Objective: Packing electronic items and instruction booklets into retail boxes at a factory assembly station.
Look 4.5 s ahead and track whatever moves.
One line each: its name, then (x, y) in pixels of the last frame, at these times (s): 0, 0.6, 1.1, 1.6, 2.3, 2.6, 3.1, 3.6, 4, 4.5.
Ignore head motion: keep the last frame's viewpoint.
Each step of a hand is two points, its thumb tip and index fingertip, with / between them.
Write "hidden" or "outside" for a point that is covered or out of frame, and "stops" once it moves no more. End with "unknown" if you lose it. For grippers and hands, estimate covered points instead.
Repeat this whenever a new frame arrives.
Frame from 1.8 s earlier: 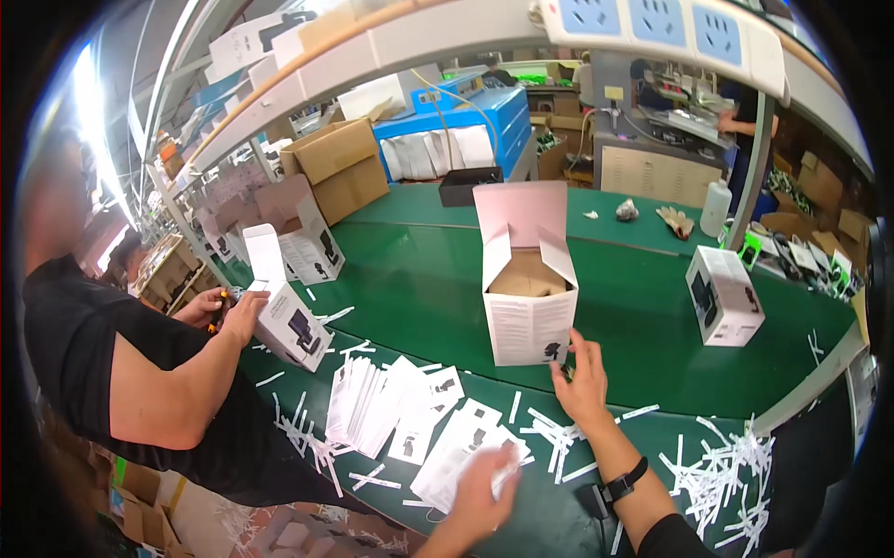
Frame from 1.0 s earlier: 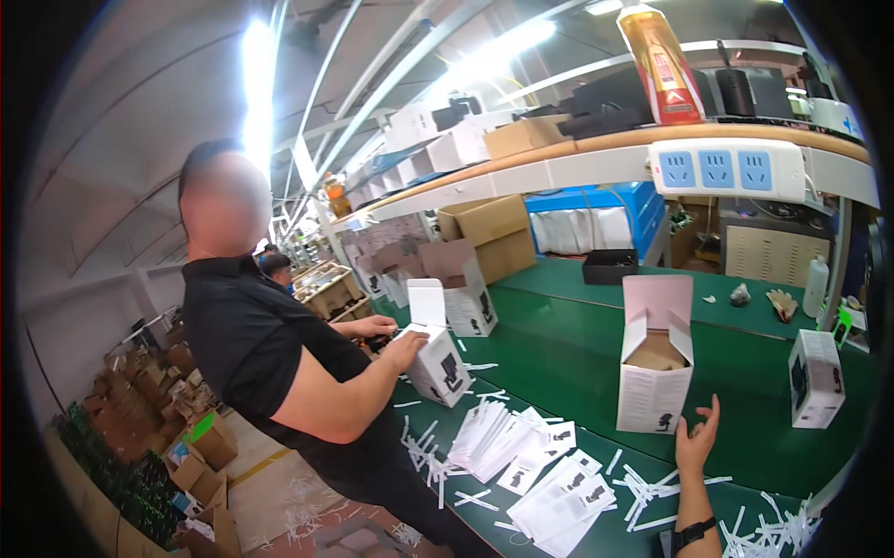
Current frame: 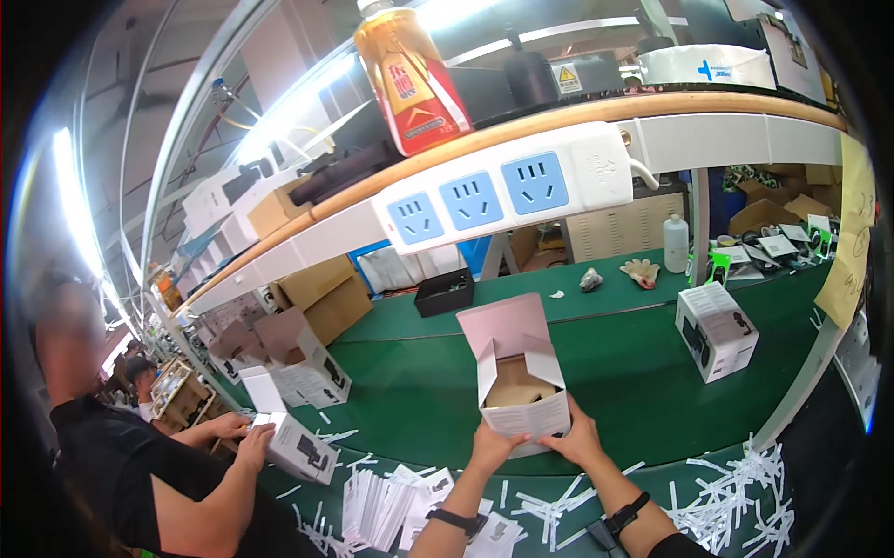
white retail box with blue lid: (522, 395) (530, 401) (537, 403) (541, 398) (551, 398) (565, 399) (570, 392) (581, 393) (590, 398) (603, 401)
white instruction booklet: hidden hidden hidden (462, 527) (478, 541) (496, 377) (497, 355) hidden hidden hidden
left hand: (529, 440)/(507, 412) (516, 421)/(504, 395) (479, 380)/(477, 376) (465, 553)/(432, 525) (482, 544)/(462, 540) (495, 385)/(480, 387) (516, 371)/(506, 370) (539, 380)/(521, 356) (565, 380)/(539, 339) (592, 430)/(593, 381)
right hand: (538, 444)/(567, 389) (556, 429)/(577, 393) (551, 408)/(578, 370) (567, 392)/(587, 361) (582, 390)/(600, 363) (595, 388)/(607, 365) (595, 400)/(612, 370) (608, 396)/(619, 370) (616, 389)/(619, 376) (631, 421)/(632, 380)

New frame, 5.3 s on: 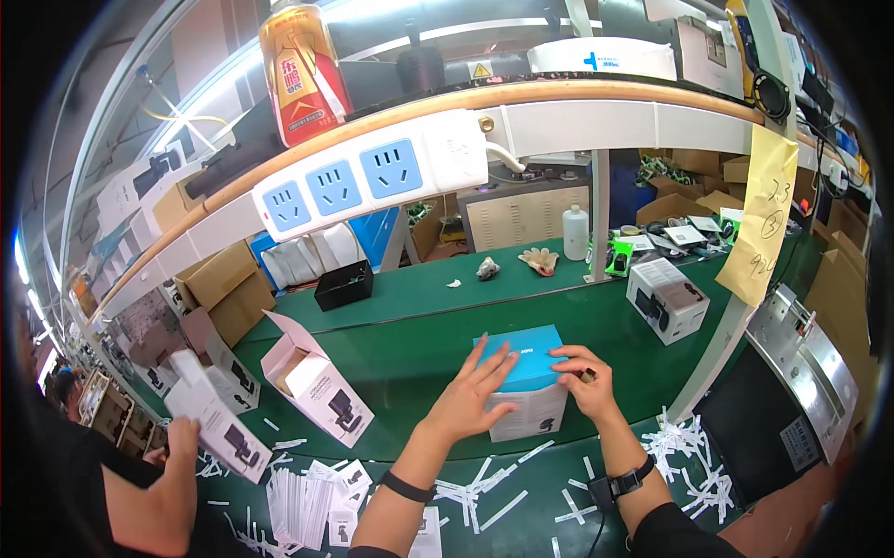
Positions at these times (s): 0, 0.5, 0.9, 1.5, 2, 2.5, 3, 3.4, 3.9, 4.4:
white retail box with blue lid: (522, 379) (533, 374) (539, 371) (543, 364) (553, 379) (552, 379) (585, 377) stops
white retail box with blue lid: (319, 388) (319, 388) (319, 388) (319, 388) (319, 388) (319, 388) (319, 388) (357, 384) (409, 401) (427, 394)
white instruction booklet: hidden hidden hidden hidden (364, 531) (364, 531) (333, 509) (275, 419) (360, 355) (386, 353)
left hand: (509, 400)/(515, 356) (529, 400)/(532, 369) (542, 404)/(535, 372) (546, 388)/(541, 365) (555, 383)/(561, 364) (402, 536)/(368, 515) (345, 523)/(335, 512) (296, 423)/(286, 412) (365, 372)/(349, 359) (391, 365)/(379, 347)
right hand: (554, 383)/(553, 368) (556, 399)/(566, 379) (556, 396)/(569, 382) (560, 382)/(572, 369) (600, 359)/(602, 353) (606, 366)/(605, 353) (389, 417)/(421, 358) (366, 406)/(408, 344) (431, 430)/(455, 358) (462, 417)/(465, 351)

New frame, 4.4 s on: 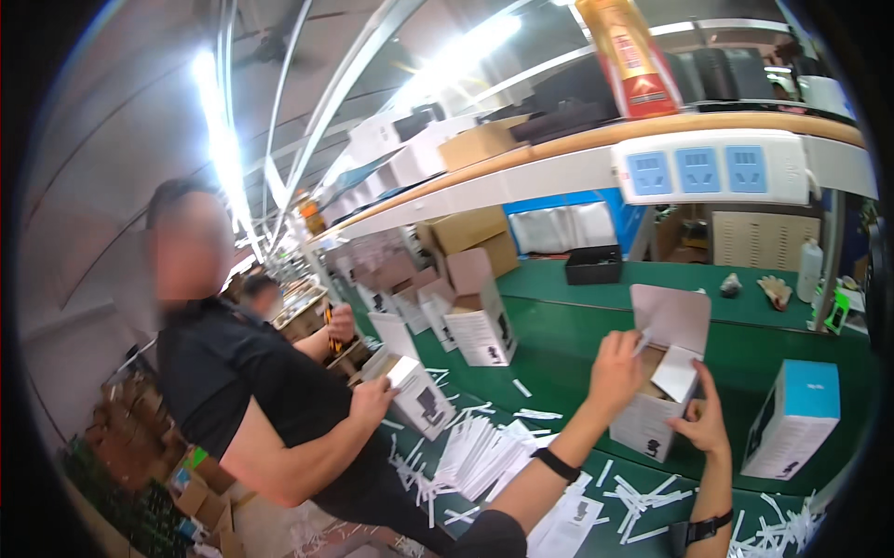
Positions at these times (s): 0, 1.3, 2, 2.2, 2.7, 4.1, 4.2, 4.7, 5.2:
white retail box with blue lid: (657, 391) (657, 396) (672, 399) (676, 400) (688, 401) (714, 402) (719, 401) (728, 412) (750, 411)
left hand: (633, 352)/(629, 332) (630, 373)/(634, 365) (657, 418)/(662, 379) (659, 419)/(667, 385) (666, 412)/(675, 381) (705, 429)/(707, 409) (709, 426)/(709, 408) (684, 444)/(682, 419) outside
right hand: (671, 424)/(697, 360) (683, 395)/(684, 384) (683, 418)/(701, 387) (690, 413)/(703, 391) (716, 437)/(738, 384) (725, 434)/(733, 416) (726, 431)/(735, 414) (759, 417)/(762, 405) (646, 396)/(648, 369)

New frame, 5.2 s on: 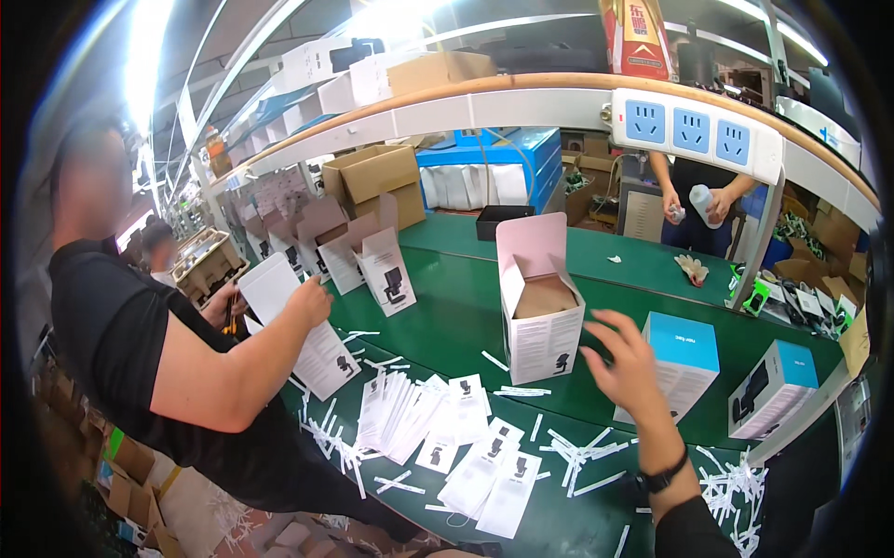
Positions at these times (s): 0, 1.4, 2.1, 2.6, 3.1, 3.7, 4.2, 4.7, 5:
white retail box with blue lid: (542, 321) (605, 343) (621, 338) (629, 342) (629, 347) (641, 345) (649, 356) (660, 363) (663, 366)
white instruction booklet: (481, 467) (582, 286) (591, 270) hidden hidden hidden hidden hidden hidden
left hand: outside (570, 296)/(557, 288) (581, 296)/(574, 296) (619, 309)/(546, 257) (352, 410)/(324, 273) (576, 362)/(560, 266) (630, 338)/(635, 337) (645, 343)/(633, 317) (644, 382)/(655, 337)
right hand: (593, 353)/(596, 326) (605, 390)/(611, 352) (624, 357)/(636, 331) (645, 353)/(650, 333) (656, 343)/(660, 325) (665, 340)/(671, 323) (663, 353)/(663, 346) (677, 351)/(709, 318) (667, 386)/(681, 346)

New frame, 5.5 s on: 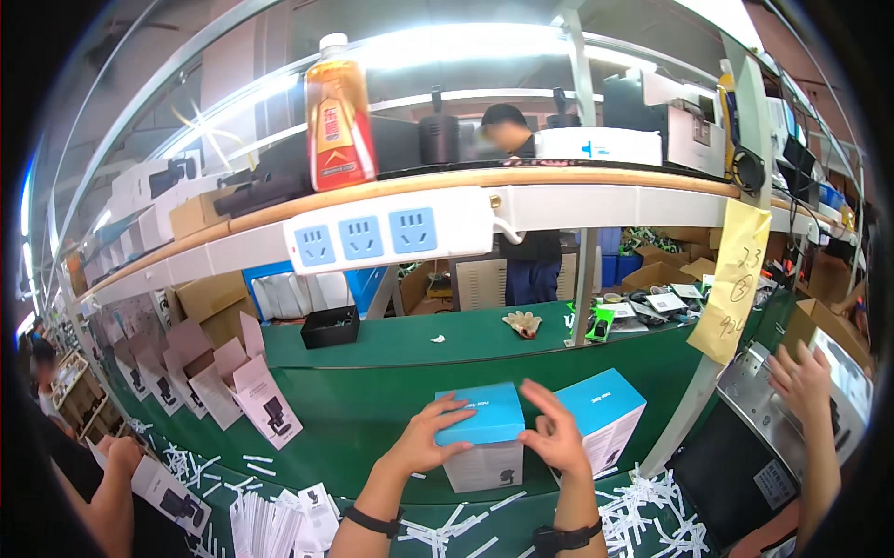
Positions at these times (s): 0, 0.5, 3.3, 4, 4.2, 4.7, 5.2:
white retail box with blue lid: (481, 437) (480, 441) (567, 414) stops
white retail box with blue lid: hidden hidden hidden hidden outside (544, 551) (520, 553)
left hand: (469, 449)/(473, 414) (469, 441)/(479, 417) (148, 497)/(145, 482) (208, 361)/(216, 357) (266, 446)/(279, 430) (348, 515)/(338, 514) (330, 537)/(289, 515)
right hand: (514, 434)/(529, 387) (498, 432)/(502, 411) outside outside outside outside outside/(556, 533)

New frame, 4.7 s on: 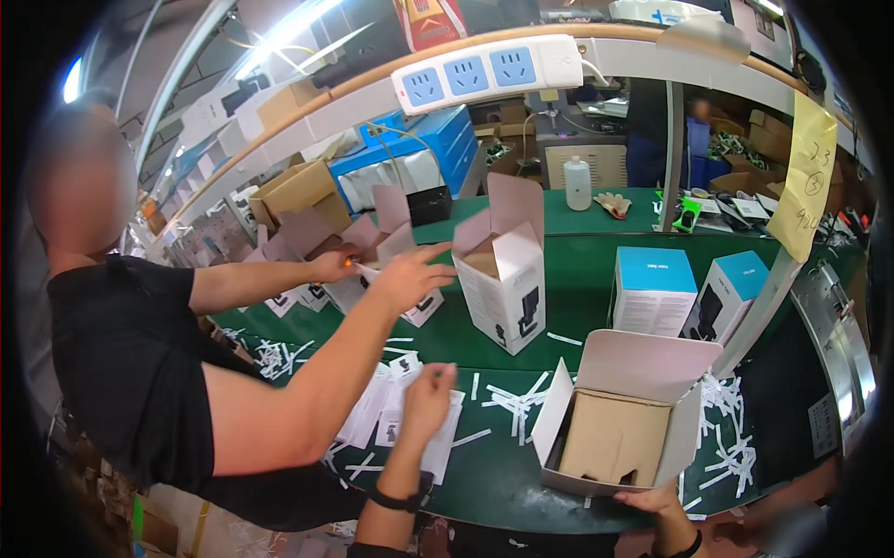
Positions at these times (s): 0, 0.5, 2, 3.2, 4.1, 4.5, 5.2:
white retail box with blue lid: (617, 432) (595, 432) (608, 415) (737, 398) stops
white retail box with blue lid: (501, 286) (501, 286) (501, 286) (501, 286) (556, 288) (531, 293) (579, 281)
white instruction booklet: hidden (399, 385) (536, 396) hidden hidden hidden hidden
left hand: (443, 372)/(433, 374) (419, 406)/(382, 386) (551, 426)/(547, 411) (687, 449)/(693, 380) (561, 273)/(529, 247) (475, 375)/(436, 353) (404, 424)/(394, 411)
right hand: (605, 504)/(619, 459) (611, 493)/(631, 418) (607, 480)/(625, 416) (727, 456)/(760, 410) (591, 306)/(631, 253) (594, 320)/(612, 260) (596, 336)/(614, 267)

